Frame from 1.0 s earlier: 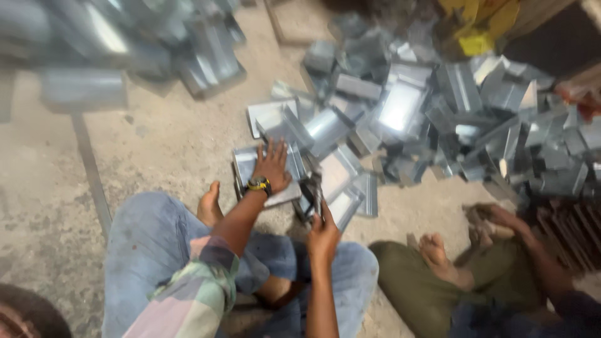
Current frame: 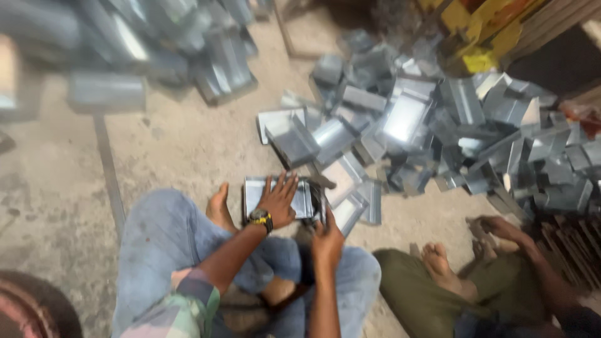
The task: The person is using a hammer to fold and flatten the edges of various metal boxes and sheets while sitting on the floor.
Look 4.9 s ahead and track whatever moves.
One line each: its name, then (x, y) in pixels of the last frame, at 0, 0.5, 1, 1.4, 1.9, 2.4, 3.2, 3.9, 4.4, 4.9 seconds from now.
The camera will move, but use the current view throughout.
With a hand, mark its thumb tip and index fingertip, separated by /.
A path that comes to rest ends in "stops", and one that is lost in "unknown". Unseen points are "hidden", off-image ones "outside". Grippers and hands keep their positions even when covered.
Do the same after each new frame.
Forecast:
hammer: (322, 199) (347, 201) (417, 215) (367, 197) (373, 209) (356, 209) (287, 199) (385, 215) (444, 218) (339, 195)
folded sheet metal box: (277, 198) (279, 180) (277, 183) (279, 184) (277, 187) (285, 190) (288, 191) (285, 196) (281, 181) (284, 180)
left hand: (290, 210)/(293, 177) (280, 175)/(282, 168) (284, 188)/(285, 170) (284, 192)/(286, 173) (278, 189)/(281, 171) (250, 192)/(249, 179) (259, 195)/(253, 176) (274, 181)/(279, 171) (279, 169)/(284, 160) (276, 174)/(284, 162)
right hand: (319, 221)/(329, 204) (341, 222)/(347, 213) (375, 207)/(380, 195) (356, 221)/(361, 211) (363, 234)/(366, 220) (337, 222)/(347, 211) (286, 220)/(294, 209) (372, 238)/(377, 223) (415, 248)/(432, 227) (338, 214)/(346, 197)

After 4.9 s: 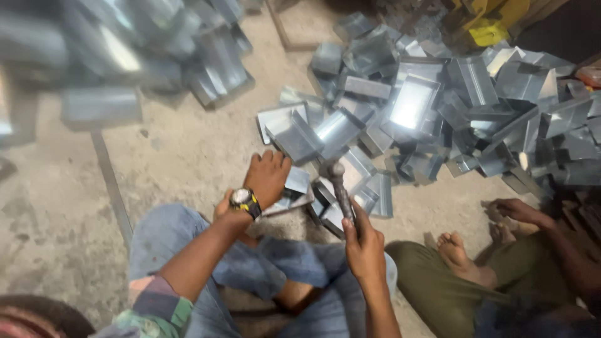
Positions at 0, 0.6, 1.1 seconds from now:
hammer: (344, 197) (366, 212) (475, 237)
folded sheet metal box: (285, 186) (290, 181) (276, 194)
left hand: (276, 180)/(283, 167) (264, 181)/(264, 167) (277, 191)/(280, 182)
right hand: (345, 218)/(352, 198) (365, 243)/(373, 222) (428, 247)/(427, 227)

